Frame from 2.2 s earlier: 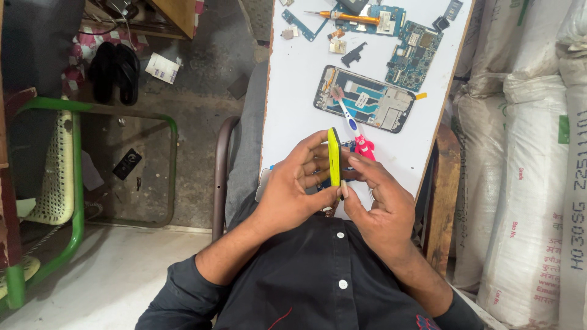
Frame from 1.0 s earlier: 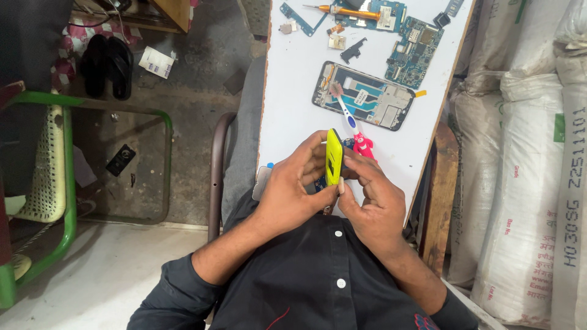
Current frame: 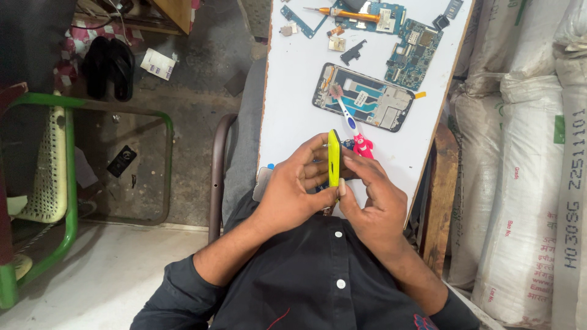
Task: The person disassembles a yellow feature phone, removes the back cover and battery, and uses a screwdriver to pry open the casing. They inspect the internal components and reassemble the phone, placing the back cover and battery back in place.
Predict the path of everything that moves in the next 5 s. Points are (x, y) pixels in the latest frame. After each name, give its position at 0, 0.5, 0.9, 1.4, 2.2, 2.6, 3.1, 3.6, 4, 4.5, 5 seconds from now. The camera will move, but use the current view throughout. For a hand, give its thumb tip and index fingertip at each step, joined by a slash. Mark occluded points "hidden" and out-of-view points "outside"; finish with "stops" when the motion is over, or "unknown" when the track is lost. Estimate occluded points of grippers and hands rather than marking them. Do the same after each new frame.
left hand: (341, 189)/(328, 134) (332, 186)/(323, 129) (340, 190)/(327, 130) (338, 192)/(333, 134) (339, 190)/(331, 132) (340, 191)/(333, 135) (340, 191)/(330, 133) (327, 179)/(329, 129) (334, 186)/(332, 132) (339, 193)/(337, 130) (344, 196)/(339, 132)
right hand: (340, 186)/(346, 158) (339, 200)/(341, 160) (340, 189)/(346, 156) (340, 192)/(347, 158) (340, 190)/(351, 159) (340, 190)/(350, 158) (340, 190)/(346, 160) (331, 205)/(345, 168) (329, 209)/(339, 175) (345, 209)/(350, 180) (350, 207)/(354, 182)

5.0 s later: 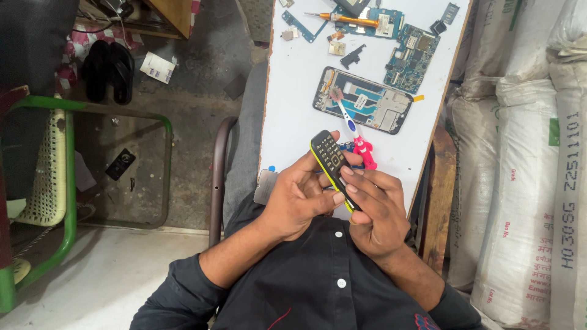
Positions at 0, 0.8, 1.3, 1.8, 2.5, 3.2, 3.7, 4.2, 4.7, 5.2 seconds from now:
yellow and black feature phone: (337, 170) (333, 165) (328, 160) (331, 163) (333, 172) (351, 161) (359, 162) (339, 163) (346, 157) (360, 156)
left hand: (341, 199)/(337, 135) (335, 195)/(329, 128) (334, 194)/(320, 128) (334, 194)/(323, 132) (337, 209)/(326, 146) (326, 220)/(318, 152) (329, 223)/(328, 154) (326, 214)/(315, 142) (334, 209)/(322, 142) (333, 209)/(325, 144)
right hand: (347, 210)/(351, 184) (345, 202)/(349, 177) (338, 188)/(344, 159) (335, 188)/(342, 159) (336, 205)/(344, 168) (366, 187)/(359, 142) (355, 173)/(349, 139) (356, 184)/(355, 150) (353, 166)/(349, 140) (362, 157)/(359, 138)

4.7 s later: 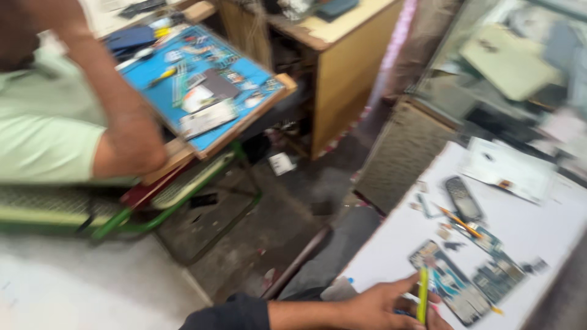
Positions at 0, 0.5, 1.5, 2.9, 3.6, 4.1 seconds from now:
yellow and black feature phone: (423, 297) (436, 304) (434, 294) (429, 287) stops
left hand: (416, 327)/(427, 271) (421, 325)/(433, 273) (427, 323)/(444, 285) (425, 311)/(442, 282) (422, 301)/(436, 273) (424, 304)/(439, 281)
right hand: (410, 312)/(417, 288) (421, 310)/(424, 292) (430, 322)/(445, 311) (423, 318)/(439, 305) (417, 320)/(438, 300) (421, 320)/(438, 306)

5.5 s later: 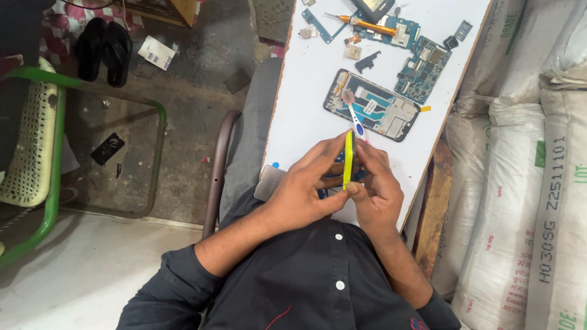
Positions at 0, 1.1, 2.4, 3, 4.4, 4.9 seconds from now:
yellow and black feature phone: (349, 160) (348, 163) (344, 165) (341, 162) (354, 180) (355, 174)
left hand: (350, 193)/(347, 130) (349, 194)/(343, 135) (348, 196)/(353, 144) (347, 197)/(353, 153) (354, 209)/(361, 173) (353, 199)/(361, 172)
right hand: (349, 190)/(359, 146) (354, 180)/(354, 160) (351, 201)/(355, 167) (339, 207)/(352, 170) unknown

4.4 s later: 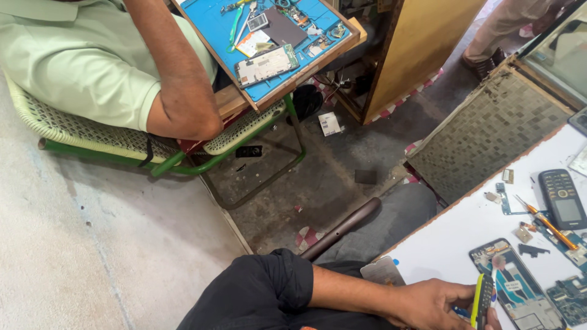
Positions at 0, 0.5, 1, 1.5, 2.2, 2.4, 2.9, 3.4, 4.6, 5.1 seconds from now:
yellow and black feature phone: (481, 304) (478, 299) (494, 307) (486, 301) (522, 309) (522, 308) (513, 309) (506, 318) (486, 299) (467, 282)
dark gray feature phone: (562, 200) (562, 200) (562, 200) (562, 200) (547, 186) (558, 174) (326, 69) (267, 43) hidden hidden
left hand: (470, 327)/(487, 303) (465, 319)/(483, 303) outside/(491, 317) outside/(498, 280) (529, 174)/(567, 170) (536, 164)/(576, 157) (325, 87)/(315, 75) (273, 52)/(261, 47) (483, 307)/(500, 269) (457, 298)/(478, 260)

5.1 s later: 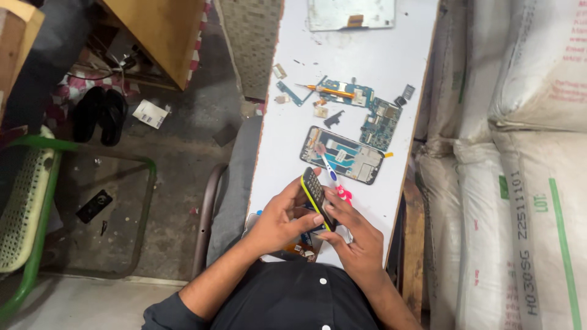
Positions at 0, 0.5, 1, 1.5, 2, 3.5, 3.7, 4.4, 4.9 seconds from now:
yellow and black feature phone: (318, 199) (312, 204) (319, 217) (322, 217) (318, 205) (324, 198) stops
left hand: (319, 220)/(316, 171) (317, 224)/(312, 175) (325, 239)/(322, 186) (330, 240)/(327, 182) (323, 228)/(302, 163) (333, 229)/(310, 154) (336, 231)/(310, 154) (333, 225)/(309, 155) (332, 231)/(308, 158)
right hand: (318, 233)/(328, 204) (318, 239)/(322, 210) (325, 258)/(333, 217) (324, 253)/(332, 216) (328, 244)/(334, 217) (330, 225)/(335, 214) (335, 225)/(338, 213) (325, 235)/(330, 200) (330, 236)/(332, 206)

